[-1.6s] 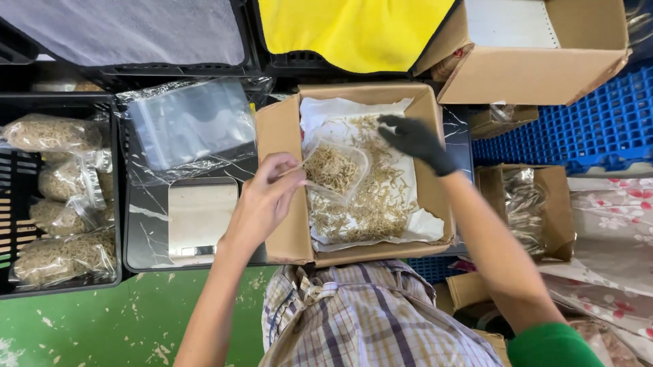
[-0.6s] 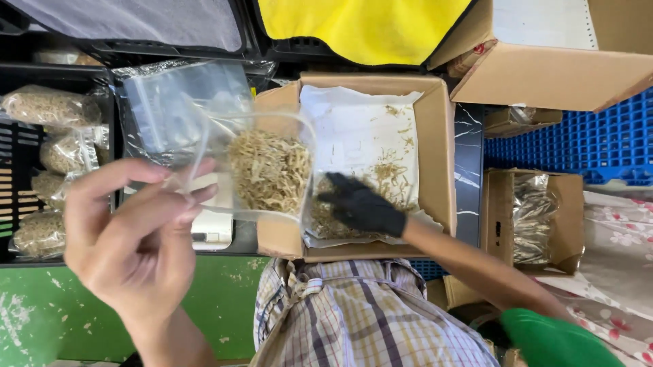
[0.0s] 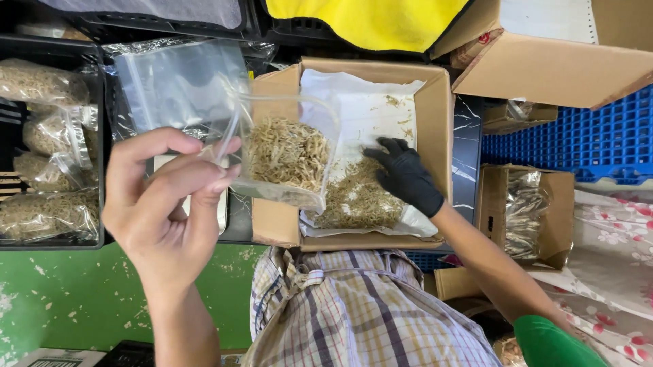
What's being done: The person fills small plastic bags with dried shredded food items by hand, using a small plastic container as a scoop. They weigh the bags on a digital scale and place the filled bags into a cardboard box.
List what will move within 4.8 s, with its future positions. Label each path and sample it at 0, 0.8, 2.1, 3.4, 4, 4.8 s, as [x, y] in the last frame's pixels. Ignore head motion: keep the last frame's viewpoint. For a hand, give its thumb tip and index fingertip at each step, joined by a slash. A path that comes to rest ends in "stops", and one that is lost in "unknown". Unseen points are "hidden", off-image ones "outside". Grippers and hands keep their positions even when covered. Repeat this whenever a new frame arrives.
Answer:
clear zip bag of dried shreds: [286, 153] [296, 153] [386, 165] [301, 111] [321, 115] [340, 137]
loose pile of dried shreds: [359, 202] [356, 202] [436, 198] [374, 177] [340, 207] [321, 208]
left hand: [217, 164]/[224, 170] [232, 164]/[244, 166] [337, 155]/[338, 160] [227, 115]/[232, 121] [260, 120]/[266, 126] [292, 139]/[300, 146]
right hand: [378, 174]/[363, 155] [361, 168]/[356, 167] [487, 173]/[485, 176] [330, 204]/[318, 203] [366, 184]/[360, 175] [308, 215]/[328, 201]

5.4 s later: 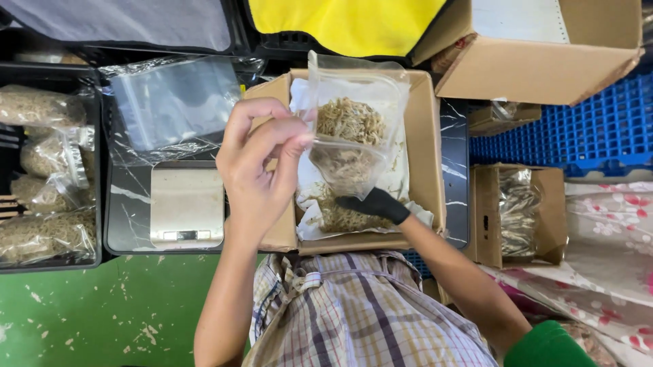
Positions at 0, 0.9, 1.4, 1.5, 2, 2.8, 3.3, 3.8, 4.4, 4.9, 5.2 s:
clear zip bag of dried shreds: [352, 128] [375, 137] [360, 109] [362, 94] [363, 101] [362, 102] [364, 109] [361, 108] [362, 107] [366, 113] [355, 98]
loose pile of dried shreds: [347, 216] [355, 214] [355, 214] [355, 214] [339, 219] [339, 216] [330, 225] [329, 230] [334, 217] [339, 228] [347, 216]
left hand: [304, 128]/[311, 133] [359, 147]/[358, 152] [331, 100]/[332, 109] [332, 89]/[335, 99] [332, 88]/[335, 98] [331, 98]/[336, 107] [335, 100]/[342, 110] [336, 104]/[340, 113] [332, 98]/[340, 104] [333, 102]/[341, 111] [311, 94]/[322, 96]
right hand: [336, 202]/[330, 181] [371, 125]/[376, 91] [393, 145]/[389, 141] [357, 168]/[356, 166] [300, 179]/[298, 158] [300, 174]/[294, 164] [296, 200]/[296, 187] [305, 194]/[301, 191] [333, 193]/[345, 194] [320, 199]/[304, 178] [343, 174]/[341, 166]

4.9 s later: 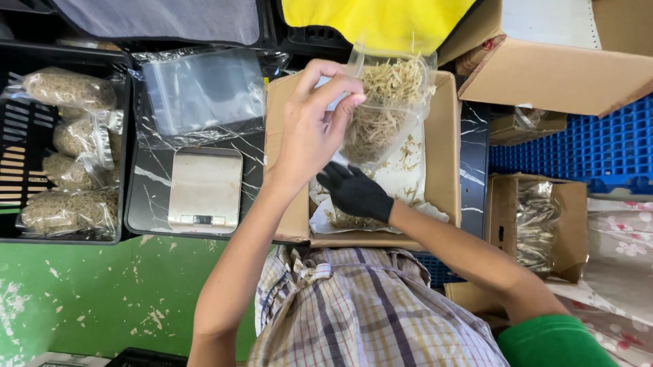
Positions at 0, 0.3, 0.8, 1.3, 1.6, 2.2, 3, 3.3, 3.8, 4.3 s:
clear zip bag of dried shreds: [389, 102] [379, 83] [407, 35] [364, 66] [363, 72] [366, 79] [361, 86] [365, 90] [371, 103] [356, 113]
loose pile of dried shreds: [352, 219] [361, 206] [358, 205] [366, 202] [368, 198] [352, 196] [365, 197] [380, 189] [380, 189] [364, 181]
left hand: [356, 89]/[363, 98] [336, 77]/[347, 80] [342, 22]/[350, 30] [316, 66]/[323, 69] [313, 70]/[322, 76] [321, 78]/[329, 82] [313, 83]/[323, 90] [318, 85]/[326, 93] [335, 95]/[340, 98] [325, 105]/[329, 111]
right hand: [334, 194]/[319, 171] [358, 170]/[357, 161] [323, 169]/[317, 145] [377, 149]/[382, 129] [394, 128]/[399, 110] [361, 190]/[367, 170] [364, 168]/[362, 151] [396, 152]/[397, 145] [489, 169]/[493, 163] [340, 226]/[343, 223]

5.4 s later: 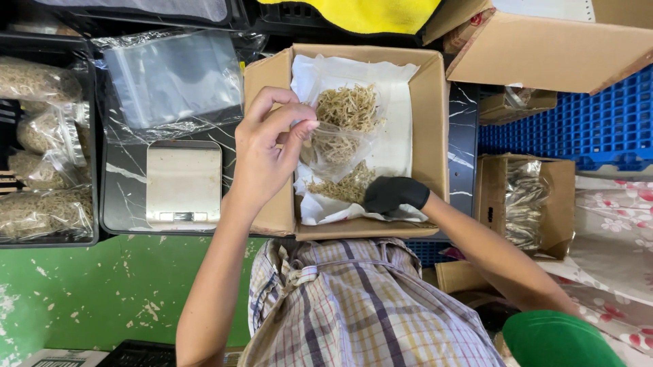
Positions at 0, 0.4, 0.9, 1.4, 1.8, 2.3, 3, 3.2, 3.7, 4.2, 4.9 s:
clear zip bag of dried shreds: [343, 122] [344, 120] [347, 111] [343, 123] [358, 116] [380, 144] [368, 145] [362, 150] [369, 104] [341, 85] [357, 89]
loose pile of dried shreds: [347, 186] [347, 187] [333, 193] [335, 183] [351, 208] stops
left hand: [308, 114]/[313, 123] [307, 110]/[313, 119] [308, 106]/[313, 115] [301, 116]/[309, 123] [315, 119]/[324, 121] [360, 152]/[369, 158] [352, 154]/[346, 160] [345, 155]/[341, 158] [316, 104]/[325, 113] [291, 72]/[300, 87] [303, 76]/[312, 86]
right hand: [368, 207]/[378, 210] [375, 210]/[379, 210] [348, 215]/[322, 192] [337, 193]/[332, 185] [388, 118]/[390, 114] [433, 77]/[444, 85] [356, 121]/[357, 111] [353, 126]/[350, 114] [378, 113]/[378, 109] [350, 132]/[347, 125] [324, 158]/[316, 144]

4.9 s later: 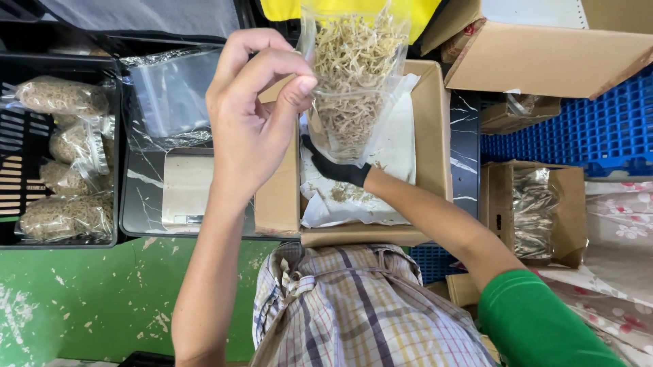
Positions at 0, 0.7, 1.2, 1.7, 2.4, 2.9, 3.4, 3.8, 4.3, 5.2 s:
clear zip bag of dried shreds: [352, 80] [361, 99] [365, 105] [305, 77] [202, 127] [244, 126] [269, 131] [272, 128] [278, 127] [303, 119]
loose pile of dried shreds: [349, 192] [377, 174] [350, 194] [345, 188] [340, 189] [366, 172] [370, 171] [368, 171] [365, 187] [366, 189]
left hand: [305, 69]/[312, 78] [316, 87]/[321, 93] [317, 90]/[324, 97] [225, 83]/[228, 81] [141, 161]/[142, 161] [184, 149]/[186, 148] [218, 145]/[221, 149] [222, 143]/[225, 148] [224, 143]/[227, 145] [253, 123]/[258, 129]
right hand: [331, 162]/[322, 149] [327, 141]/[311, 143] [340, 187]/[327, 172] [344, 179]/[333, 164] [338, 174]/[327, 160] [352, 202]/[338, 197] [333, 208]/[332, 203] [329, 212]/[334, 211] [361, 168]/[348, 152] [392, 177]/[393, 177]

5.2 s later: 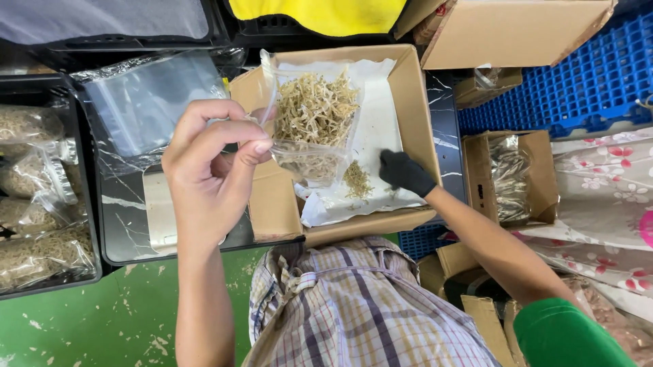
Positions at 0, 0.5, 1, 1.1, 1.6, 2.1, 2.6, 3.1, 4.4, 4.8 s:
clear zip bag of dried shreds: [313, 122] [315, 131] [334, 144] [340, 141] [351, 112] [350, 121] [329, 122] [332, 121] [346, 126] [341, 120]
loose pile of dried shreds: [356, 179] [352, 186] [345, 196] [347, 195] [356, 182] stops
left hand: [261, 134]/[267, 139] [264, 145]/[268, 151] [286, 156]/[292, 163] [292, 154]/[299, 161] [320, 111]/[323, 117] [339, 130]/[338, 136] [307, 135]/[308, 139] [311, 135]/[311, 139] [335, 135]/[335, 141] [324, 133]/[322, 139]
right hand: [380, 164]/[381, 164] [353, 181]/[357, 156] [352, 189]/[349, 186] [353, 181]/[347, 172] [383, 150]/[383, 137] [358, 117]/[341, 96] [364, 163]/[359, 153] [356, 182]/[352, 168] [352, 114]/[345, 113] [377, 158]/[374, 154]

